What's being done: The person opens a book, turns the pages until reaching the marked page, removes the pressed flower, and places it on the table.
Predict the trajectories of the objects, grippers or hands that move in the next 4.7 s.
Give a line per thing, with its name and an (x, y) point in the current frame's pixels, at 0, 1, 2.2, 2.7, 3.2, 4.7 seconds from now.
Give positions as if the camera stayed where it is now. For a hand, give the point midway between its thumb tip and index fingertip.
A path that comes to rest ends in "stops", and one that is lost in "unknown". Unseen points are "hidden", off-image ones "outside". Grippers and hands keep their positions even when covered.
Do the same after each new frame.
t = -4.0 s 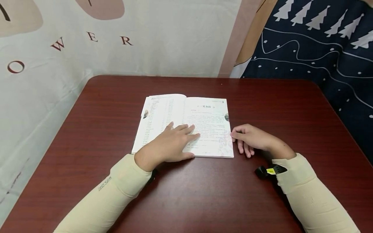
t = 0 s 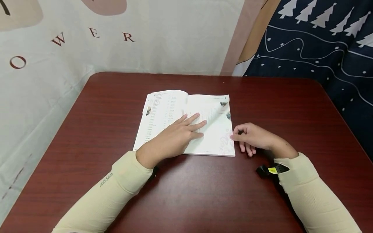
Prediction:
left hand: (190, 136) (191, 135) (186, 130) stops

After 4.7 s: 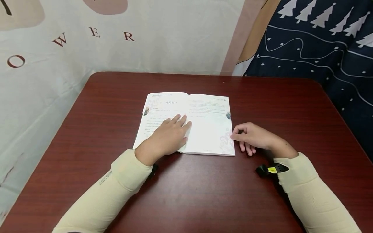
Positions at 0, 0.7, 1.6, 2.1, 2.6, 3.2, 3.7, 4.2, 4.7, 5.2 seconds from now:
left hand: (184, 131) (194, 140) (194, 143) unknown

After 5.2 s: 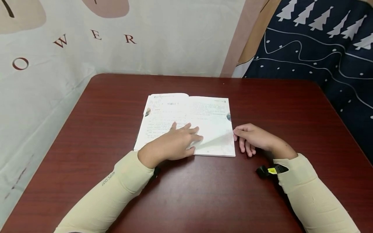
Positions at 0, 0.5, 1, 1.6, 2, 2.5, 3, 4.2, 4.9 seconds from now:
left hand: (194, 143) (195, 141) (198, 134) (199, 134) (197, 139) (195, 136) (195, 137) (192, 134) (187, 132)

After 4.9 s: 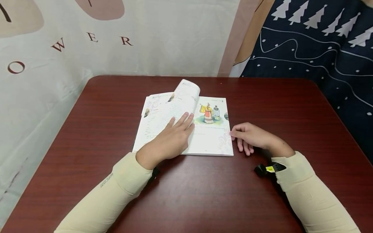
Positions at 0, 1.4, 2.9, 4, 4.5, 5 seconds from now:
left hand: (185, 132) (185, 133) (195, 146) unknown

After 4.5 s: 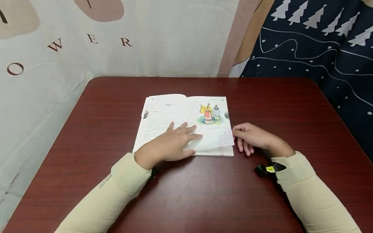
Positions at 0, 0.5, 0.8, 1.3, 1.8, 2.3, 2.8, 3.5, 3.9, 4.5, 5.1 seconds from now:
left hand: (194, 144) (194, 137) (195, 132) (195, 131) (192, 138) (190, 138) (189, 138) (188, 134) (188, 133) (187, 134) (185, 130)

